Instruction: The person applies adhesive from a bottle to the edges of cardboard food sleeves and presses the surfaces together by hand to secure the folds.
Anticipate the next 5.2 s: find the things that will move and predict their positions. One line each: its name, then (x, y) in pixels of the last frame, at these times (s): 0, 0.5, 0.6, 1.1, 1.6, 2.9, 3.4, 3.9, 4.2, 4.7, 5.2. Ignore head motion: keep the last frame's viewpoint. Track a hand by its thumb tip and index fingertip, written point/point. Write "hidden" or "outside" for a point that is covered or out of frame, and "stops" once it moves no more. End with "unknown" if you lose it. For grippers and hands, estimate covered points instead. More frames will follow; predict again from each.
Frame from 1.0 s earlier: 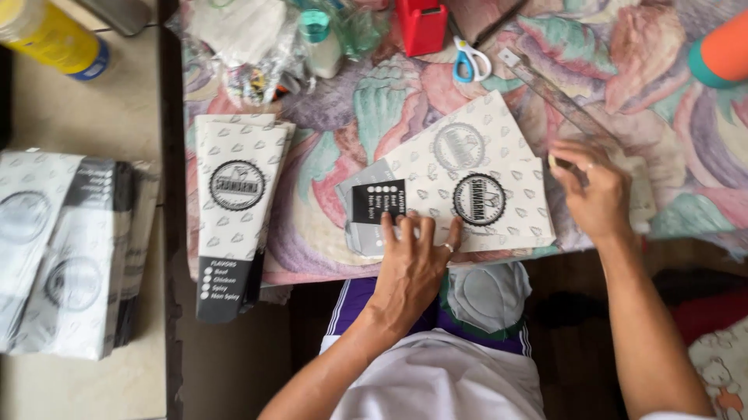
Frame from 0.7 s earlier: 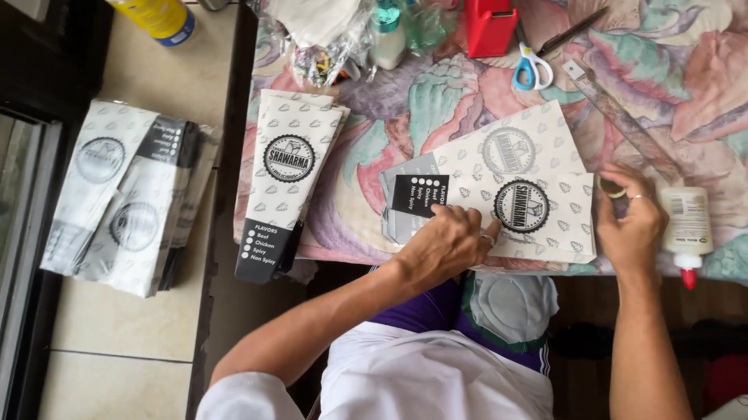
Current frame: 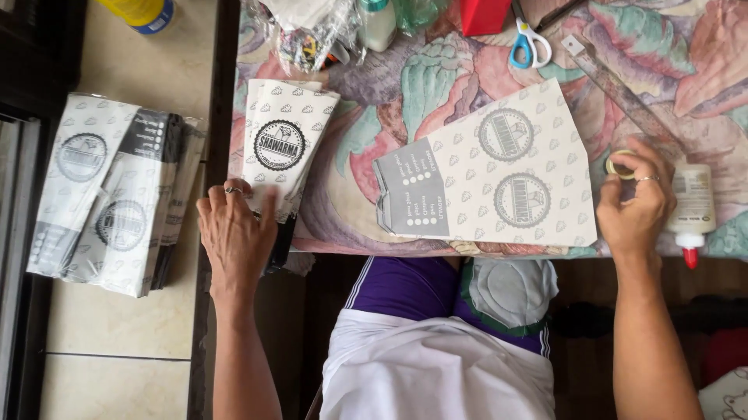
stack of flat unfolded grey-and-white sleeves: (491, 175) (491, 175) (491, 175) (497, 159) (497, 156) (504, 158) stops
left hand: (272, 190)/(251, 192) (291, 220)/(260, 190) (300, 219)/(257, 186) (426, 236)/(423, 212) (434, 232)/(429, 220) (434, 231)/(428, 219) (439, 236)/(429, 222) (438, 226)/(430, 218) stops
right hand: (621, 176)/(615, 161) (498, 239)/(499, 230) (499, 236)/(500, 227) (496, 235)/(497, 227) (499, 230)/(498, 228) (482, 233)/(488, 226) stops

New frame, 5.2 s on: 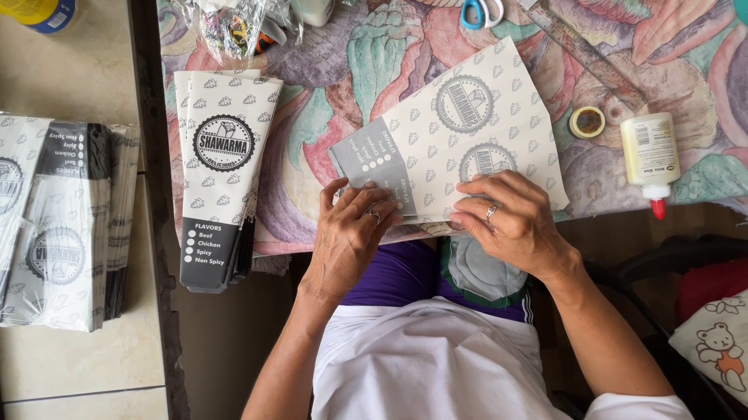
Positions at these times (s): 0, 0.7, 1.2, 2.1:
right hand: (453, 211)/(459, 207) (450, 214)/(458, 210) (446, 213)/(456, 206) (436, 197)/(428, 217)

